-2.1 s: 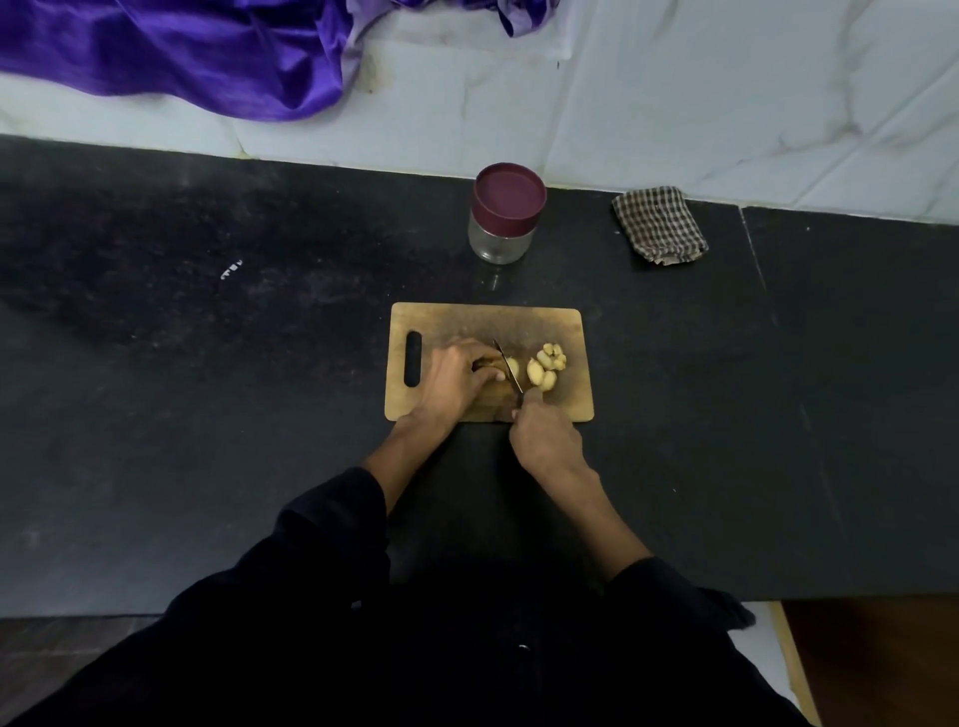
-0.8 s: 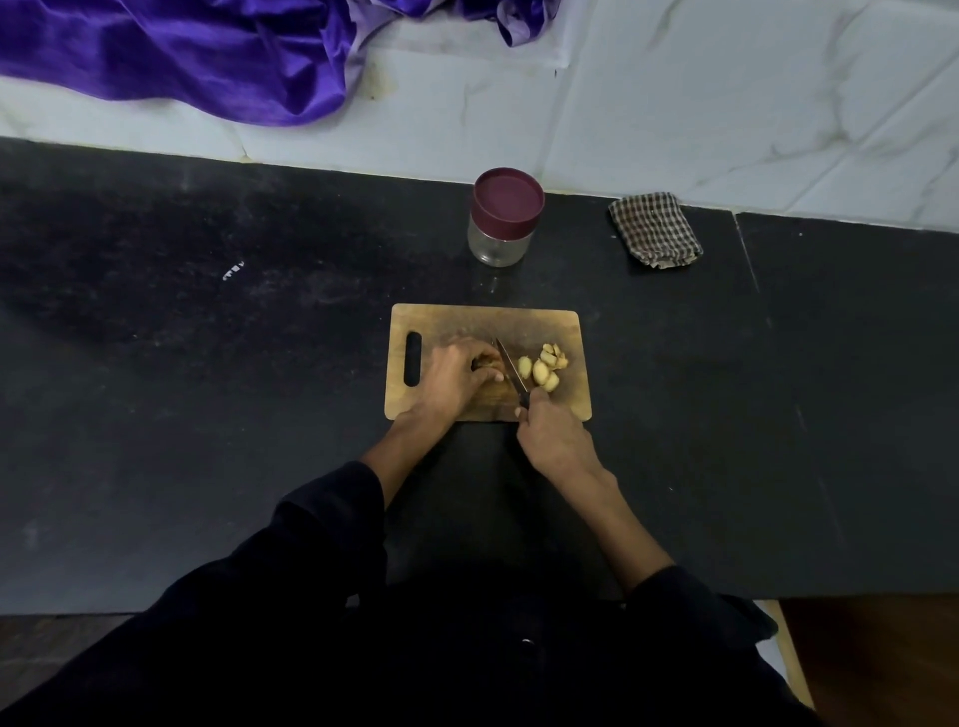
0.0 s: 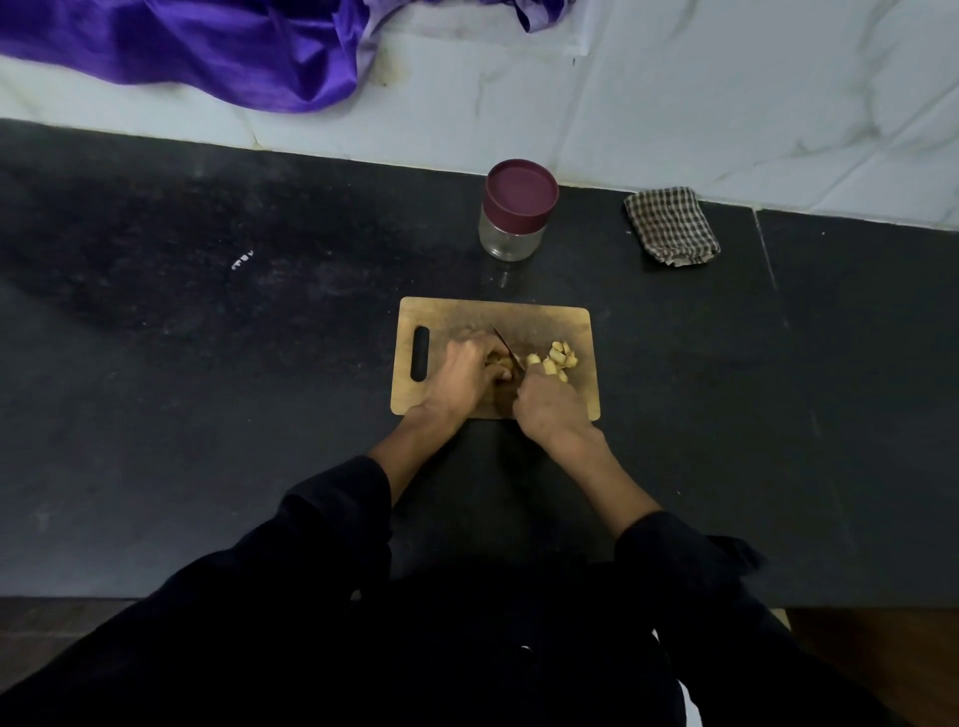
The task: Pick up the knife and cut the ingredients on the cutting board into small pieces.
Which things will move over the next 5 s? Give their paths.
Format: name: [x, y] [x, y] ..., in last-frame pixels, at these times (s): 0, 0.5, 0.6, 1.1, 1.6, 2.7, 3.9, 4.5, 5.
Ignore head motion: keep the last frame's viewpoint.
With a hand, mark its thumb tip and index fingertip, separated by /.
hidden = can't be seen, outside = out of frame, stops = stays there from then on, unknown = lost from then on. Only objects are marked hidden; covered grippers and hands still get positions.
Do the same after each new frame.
small kitchen knife: [515, 360] [526, 376] [540, 379] [526, 377] [522, 372] [521, 383] [550, 385] stops
left hand: [501, 371]/[508, 359] [504, 372]/[507, 356] [504, 373]/[505, 354] [503, 373]/[505, 359] [503, 372]/[503, 360] [502, 368]/[506, 360] [505, 373]/[505, 361] [506, 373]/[504, 359] [505, 376]/[500, 339]
right hand: [525, 388]/[526, 381] [532, 404]/[537, 405] [541, 408]/[546, 411] [524, 406]/[529, 412] [521, 402]/[527, 405] [525, 411]/[530, 408] [545, 415]/[548, 419] stops

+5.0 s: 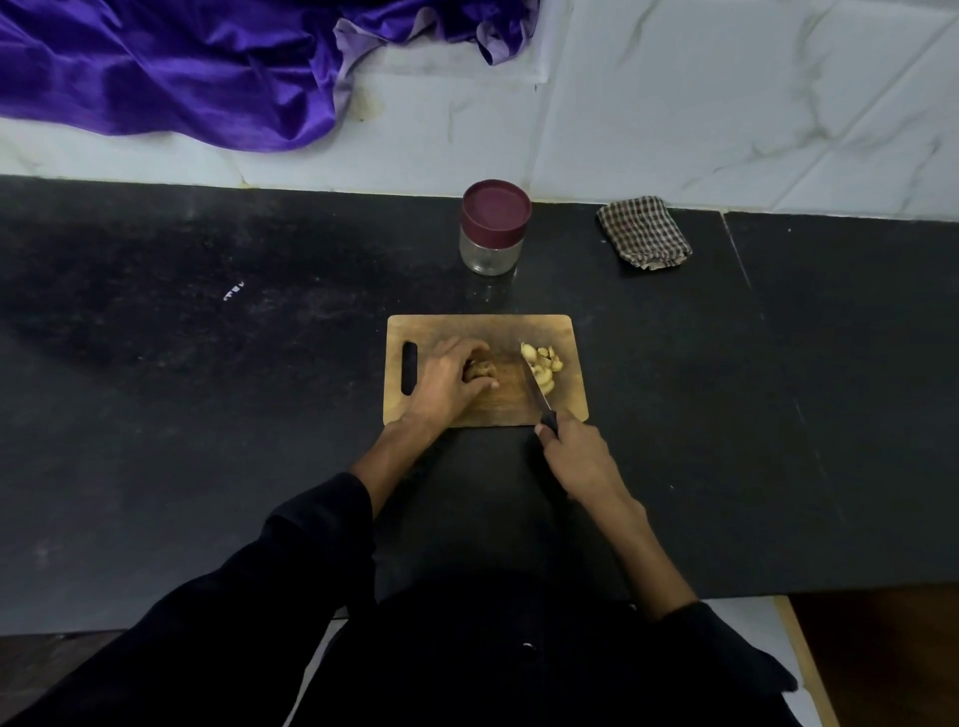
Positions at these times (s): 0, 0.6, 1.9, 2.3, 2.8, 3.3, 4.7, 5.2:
small kitchen knife: [538, 393] [506, 385] [497, 368] [509, 394] [509, 385] [503, 381] [509, 399] [515, 386]
left hand: [493, 384]/[486, 349] [484, 376]/[484, 361] [482, 375]/[487, 368] stops
right hand: [536, 424]/[540, 426] [505, 410]/[512, 413] [508, 403]/[508, 393] [517, 424]/[523, 428] [507, 411]/[514, 412] [508, 409]/[514, 407] [516, 428]/[521, 427] [514, 415]/[523, 415]

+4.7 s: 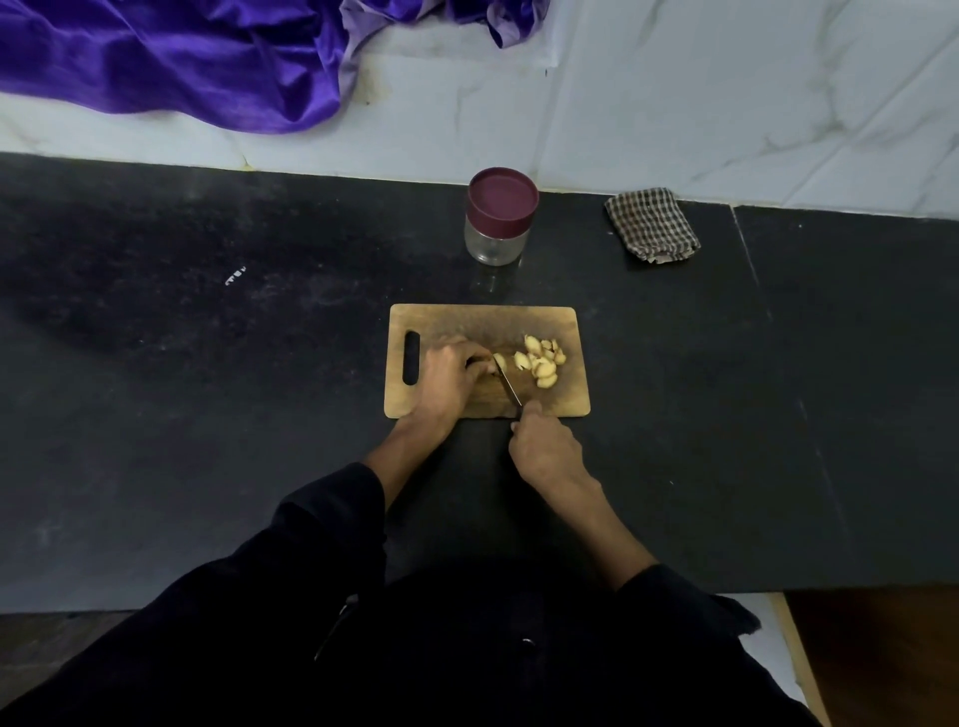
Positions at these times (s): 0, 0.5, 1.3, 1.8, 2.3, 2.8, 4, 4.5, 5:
small kitchen knife: [511, 391] [517, 379] [505, 373] [502, 371] [501, 370] [495, 357] [517, 379] [504, 375] [501, 371]
right hand: [517, 421]/[522, 420] [515, 407]/[524, 407] [505, 402]/[512, 401] [503, 397]/[510, 397] [505, 402]/[511, 395] [504, 390]/[507, 379] [514, 402]/[520, 408] [494, 397]/[503, 403] [498, 400]/[506, 398]

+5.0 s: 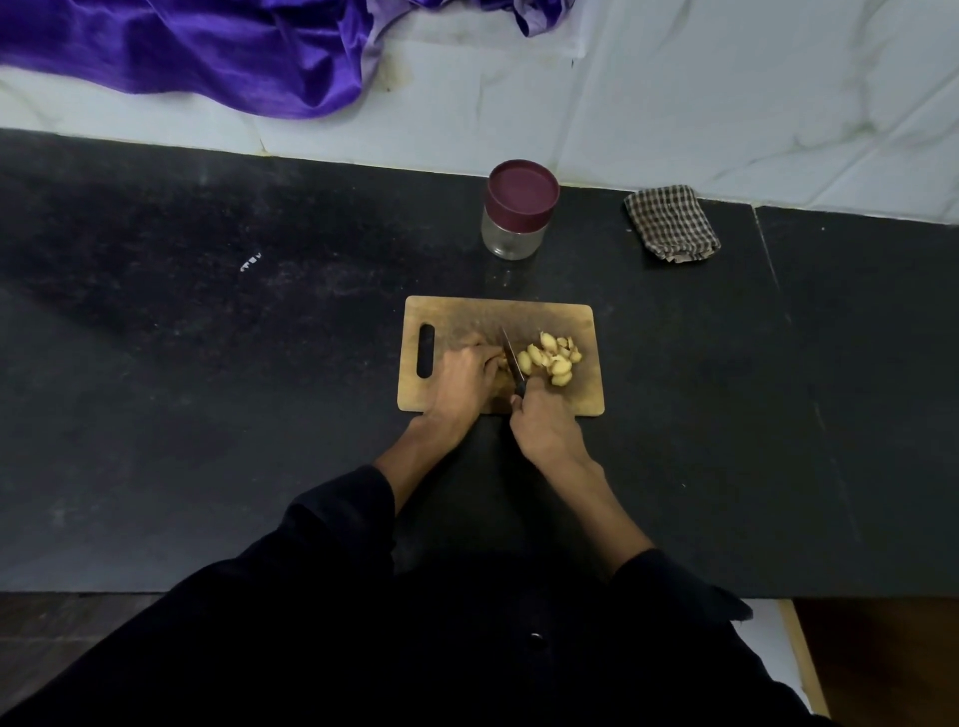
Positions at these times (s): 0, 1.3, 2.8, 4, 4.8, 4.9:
small kitchen knife: [515, 367] [536, 375] [511, 370] [517, 373] [510, 371] [510, 379]
right hand: [512, 396]/[520, 394] [532, 401]/[537, 409] [511, 399]/[519, 396] [509, 398]/[518, 401] [514, 406]/[520, 403] [514, 411]/[520, 410]

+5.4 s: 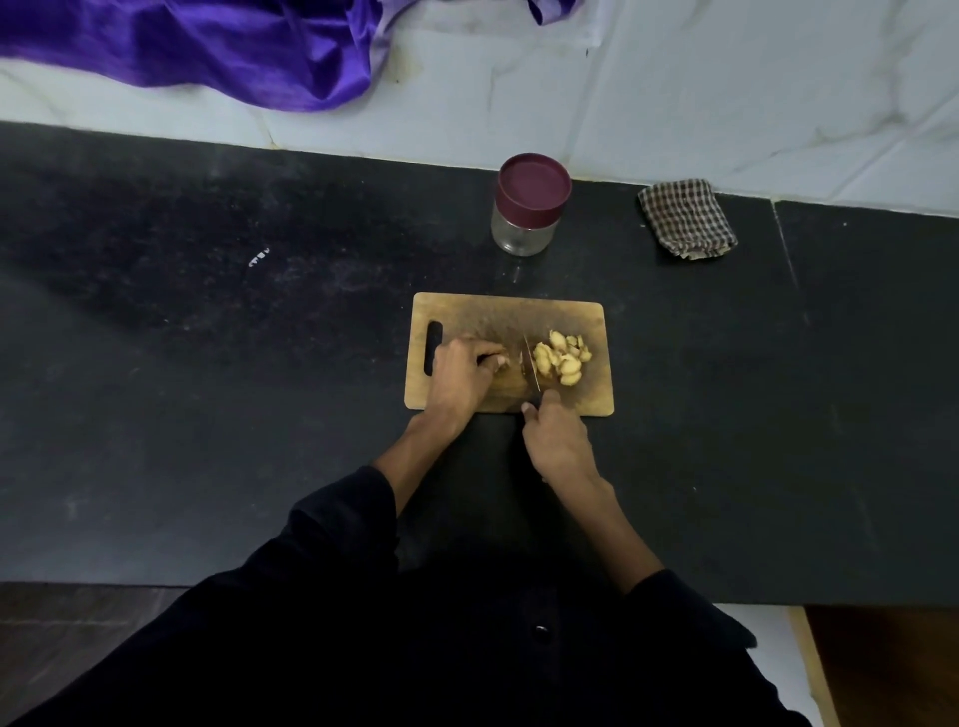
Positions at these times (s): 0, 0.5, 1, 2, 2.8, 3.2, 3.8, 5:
small kitchen knife: [532, 375] [517, 369] [517, 364] [520, 378] [512, 371] [527, 371] [511, 366] [514, 386]
right hand: [526, 400]/[534, 406] [513, 398]/[523, 398] [516, 400]/[523, 397] [514, 406]/[523, 410] [511, 404]/[521, 399] [519, 399]/[527, 401] [507, 398]/[517, 397] [517, 422]/[525, 422]

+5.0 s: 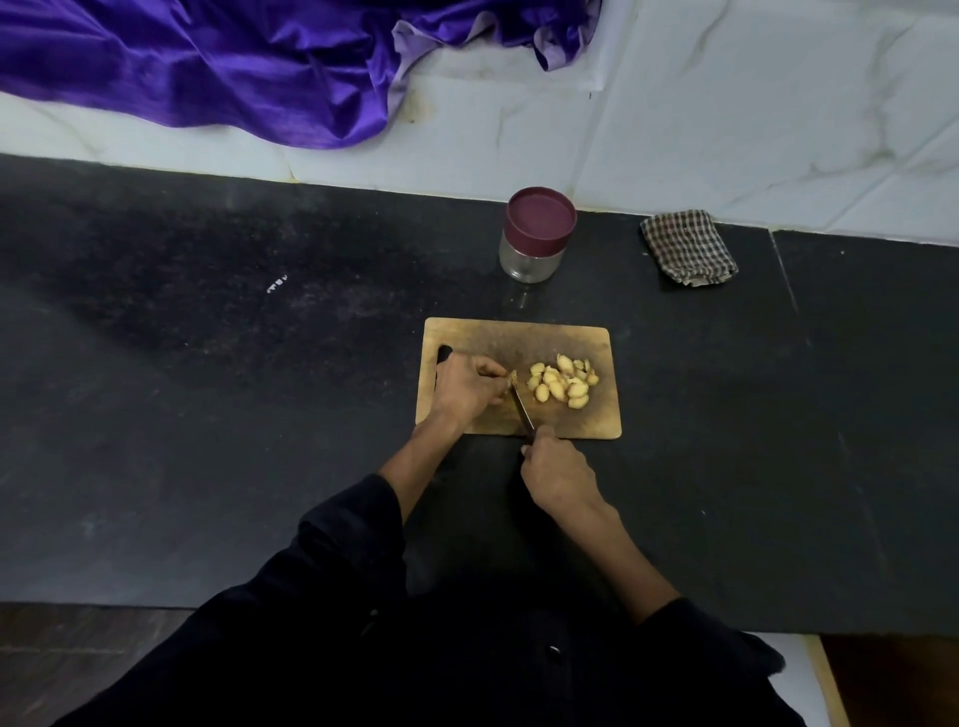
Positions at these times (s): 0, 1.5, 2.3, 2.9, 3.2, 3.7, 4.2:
right hand: [526, 445]/[534, 444] [530, 428]/[537, 431] [523, 425]/[532, 431] [523, 424]/[532, 432] [522, 424]/[531, 431] [530, 430]/[536, 431] [524, 419]/[533, 416]

